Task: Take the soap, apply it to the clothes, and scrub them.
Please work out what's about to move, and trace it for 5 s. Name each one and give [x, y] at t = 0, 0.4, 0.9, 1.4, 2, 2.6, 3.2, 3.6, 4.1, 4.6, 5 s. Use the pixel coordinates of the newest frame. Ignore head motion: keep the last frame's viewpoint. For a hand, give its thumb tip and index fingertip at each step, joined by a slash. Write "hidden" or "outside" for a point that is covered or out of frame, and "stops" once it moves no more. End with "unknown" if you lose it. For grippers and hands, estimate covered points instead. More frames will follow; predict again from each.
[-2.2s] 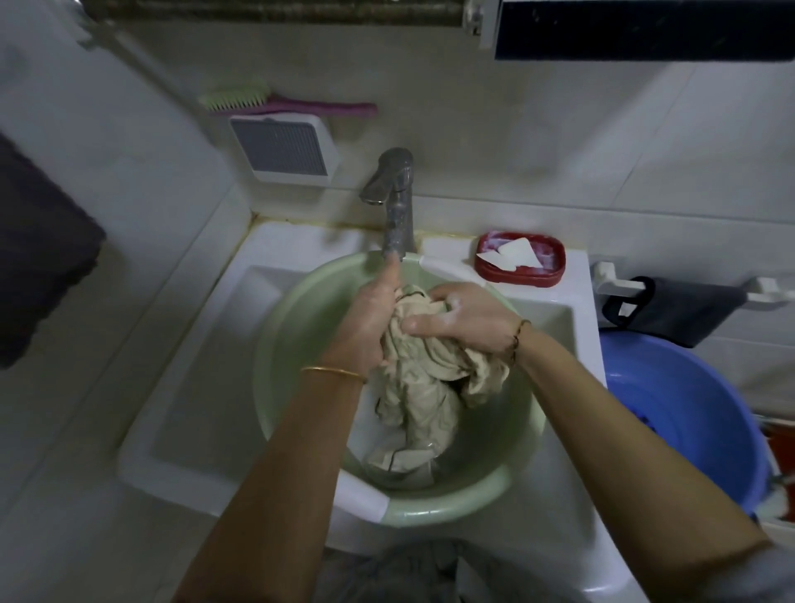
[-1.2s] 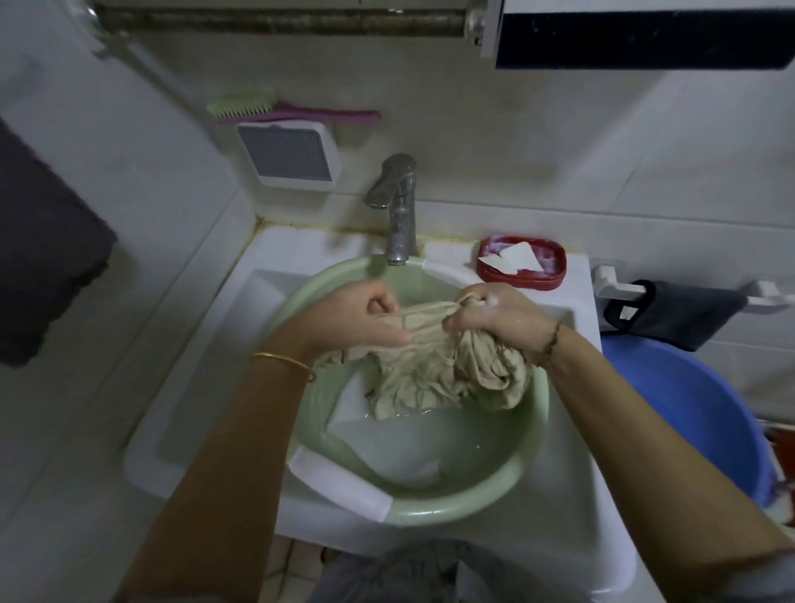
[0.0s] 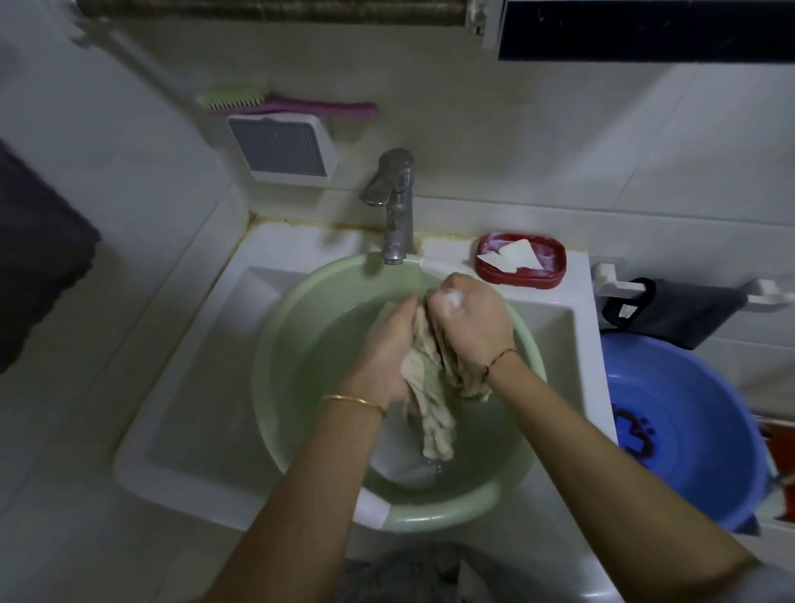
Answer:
beige patterned garment: [432, 370] [444, 352] [453, 334] [423, 374] [450, 345] [442, 332] [435, 362] [437, 352] [440, 358] [466, 330] [454, 381]
left hand: [435, 292]/[468, 312] [446, 303]/[439, 302] [402, 276]/[423, 284] [417, 284]/[435, 294] [412, 280]/[416, 242] [378, 282]/[435, 292] [416, 286]/[434, 299] [418, 276]/[433, 301] [419, 304]/[394, 257] [421, 269]/[436, 288] [433, 304]/[459, 310]
right hand: [435, 292]/[434, 296] [425, 279]/[441, 289] [489, 246]/[495, 246] [411, 295]/[429, 322] [458, 253]/[432, 268] [489, 252]/[493, 260] [428, 295]/[440, 302] [457, 299]/[456, 302] [455, 274]/[473, 279] [491, 218]/[469, 225] [432, 280]/[445, 306]

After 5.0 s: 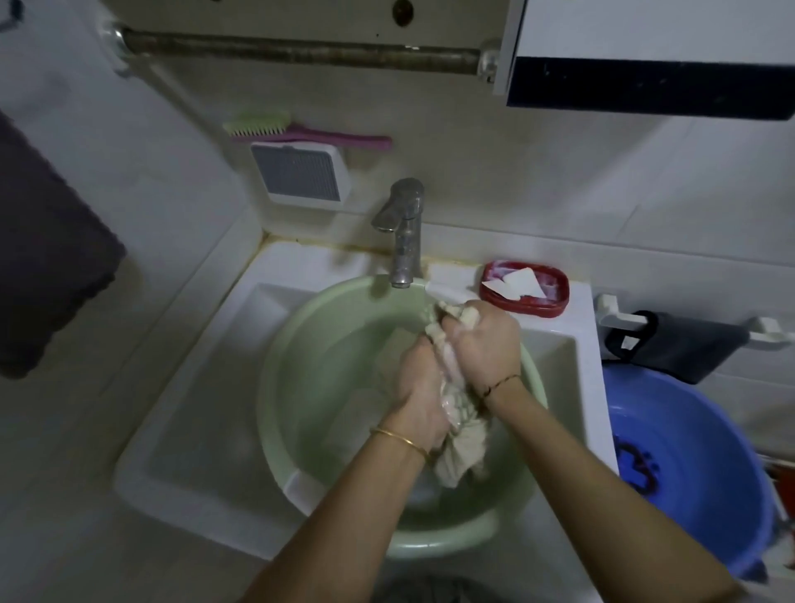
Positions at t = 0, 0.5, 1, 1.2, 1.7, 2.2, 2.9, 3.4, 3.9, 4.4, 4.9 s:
beige patterned garment: [457, 404] [441, 408] [458, 423] [442, 432] [431, 445] [453, 440] stops
white cloth: [366, 416] [366, 416] [398, 395] [403, 376] [383, 356] [416, 366] [434, 362] [406, 357] [421, 390] [405, 370] [436, 380]
left hand: [438, 329]/[463, 336] [418, 332]/[443, 341] [401, 384]/[387, 344] [393, 406]/[391, 366] [378, 319]/[371, 316] [367, 325]/[379, 318] [449, 363]/[433, 312] [372, 317]/[382, 302] [414, 390]/[409, 361] [372, 328]/[354, 321] [440, 347]/[429, 308]
right hand: [438, 306]/[450, 331] [420, 339]/[433, 355] [468, 366]/[472, 327] [437, 429]/[430, 374] [448, 418]/[434, 391] [449, 345]/[444, 330] [443, 338]/[435, 315] [463, 336]/[454, 302] [468, 320]/[459, 316] [450, 346]/[454, 337] [450, 335]/[441, 321]

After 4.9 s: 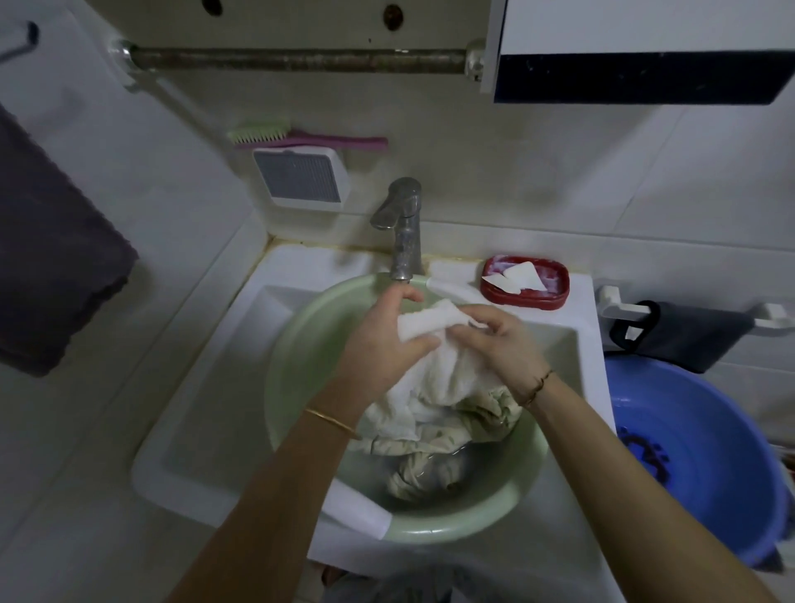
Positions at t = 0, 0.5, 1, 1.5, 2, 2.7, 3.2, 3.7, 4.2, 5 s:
white cloth: [432, 367] [451, 366] [445, 373] [445, 382] [445, 396] [426, 425] [390, 388] [421, 410] [426, 419] [414, 422]
white soap piece: [502, 282] [502, 282] hidden hidden hidden [487, 362] [443, 387] [503, 376] [491, 400] [487, 407]
left hand: [439, 338]/[427, 300] [453, 330]/[435, 324] [436, 336]/[446, 334] [403, 349]/[413, 349] [433, 395]/[444, 395] [394, 345]/[383, 354] [323, 310]/[332, 311] [352, 365]/[352, 357] [378, 377]/[369, 362] [411, 349]/[404, 339]
right hand: [449, 327]/[441, 313] [476, 318]/[474, 320] [508, 280]/[498, 260] [501, 280]/[497, 279] [516, 279]/[513, 276] [460, 334]/[473, 337] [418, 375]/[406, 340] [460, 345]/[456, 349] [457, 350]/[452, 357] [431, 378]/[409, 369]

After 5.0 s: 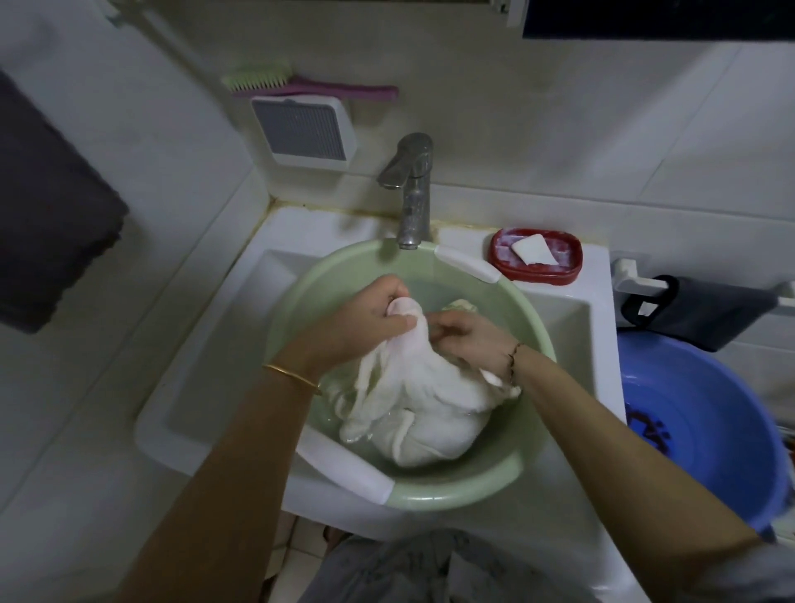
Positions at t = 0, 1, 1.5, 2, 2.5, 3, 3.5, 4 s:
white cloth: [416, 392] [427, 397] [421, 405] [418, 382] [395, 376] [393, 371] [406, 391] [418, 390]
white soap piece: [492, 378] [444, 337] [426, 323] [370, 315] hidden hidden hidden hidden
left hand: [416, 317]/[407, 307] [432, 313]/[440, 303] [430, 312]/[434, 311] [365, 293]/[370, 276] [315, 262]/[321, 254] [360, 315]/[355, 288] [380, 294]/[416, 302] [386, 285]/[431, 297]
right hand: [435, 348]/[412, 338] [466, 295]/[464, 293] [445, 263]/[397, 273] [458, 307]/[448, 294] [446, 325]/[444, 337] [407, 327]/[404, 335] [391, 279]/[398, 311] [407, 268]/[418, 302]

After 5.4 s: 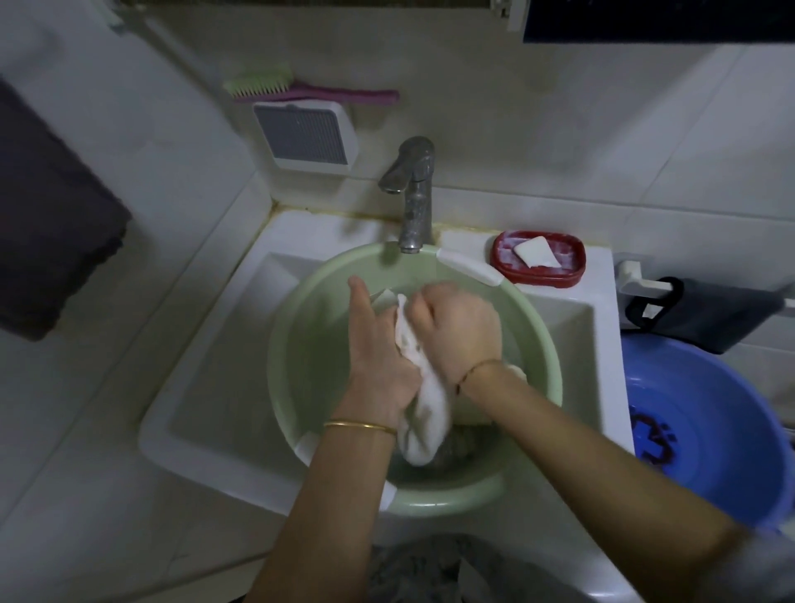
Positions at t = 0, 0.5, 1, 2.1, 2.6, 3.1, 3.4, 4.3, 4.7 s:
white cloth: [422, 392] [428, 397] [423, 384] [426, 386] [430, 371] [447, 399] [459, 383] [436, 343] [422, 385]
white soap piece: hidden hidden hidden hidden [408, 321] [458, 331] [509, 277] [551, 258] [551, 258]
left hand: [364, 272]/[424, 283] [386, 280]/[444, 288] [365, 261]/[436, 280] [379, 273]/[441, 291] [386, 285]/[402, 296] [435, 257]/[426, 287] [465, 265]/[458, 286] [396, 296]/[398, 309] [412, 296]/[439, 304]
right hand: [415, 284]/[427, 316] [403, 273]/[415, 305] [416, 280]/[426, 316] [400, 278]/[408, 313] [447, 305]/[461, 339] [442, 302]/[443, 307] [515, 284]/[510, 275] [459, 260]/[466, 268] [408, 280]/[410, 313]

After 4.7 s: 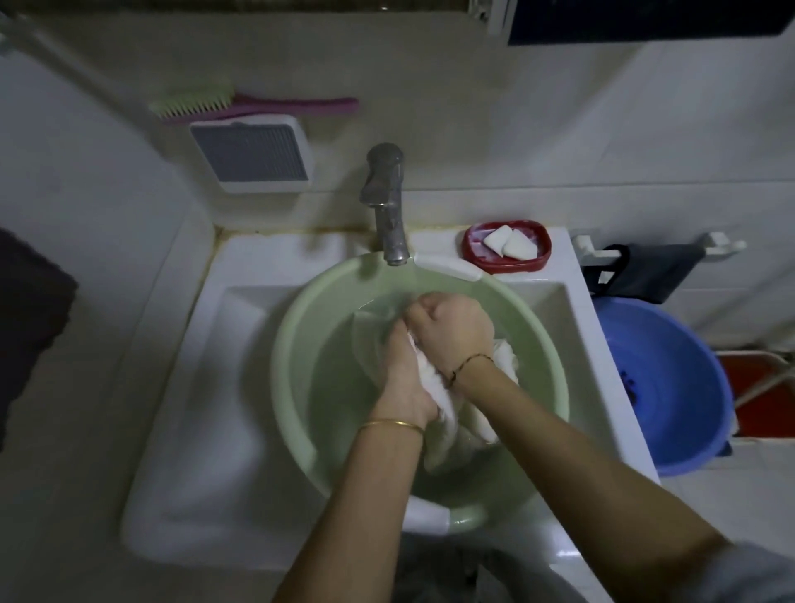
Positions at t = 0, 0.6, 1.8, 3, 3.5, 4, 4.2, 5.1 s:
white cloth: [445, 398] [456, 380] [454, 383] [437, 388] [455, 382] [451, 375] [450, 368] [460, 395]
left hand: [413, 309]/[445, 313] [417, 288]/[441, 296] [432, 288]/[457, 298] [401, 270]/[418, 288] [443, 288]/[463, 301] [453, 280]/[477, 298] [431, 259]/[446, 271] [431, 291]/[457, 304]
right hand: [407, 294]/[415, 327] [411, 272]/[428, 311] [431, 258]/[442, 307] [405, 296]/[433, 317] [430, 265]/[434, 306] [452, 260]/[452, 291] [419, 300]/[422, 305] [403, 283]/[417, 311]

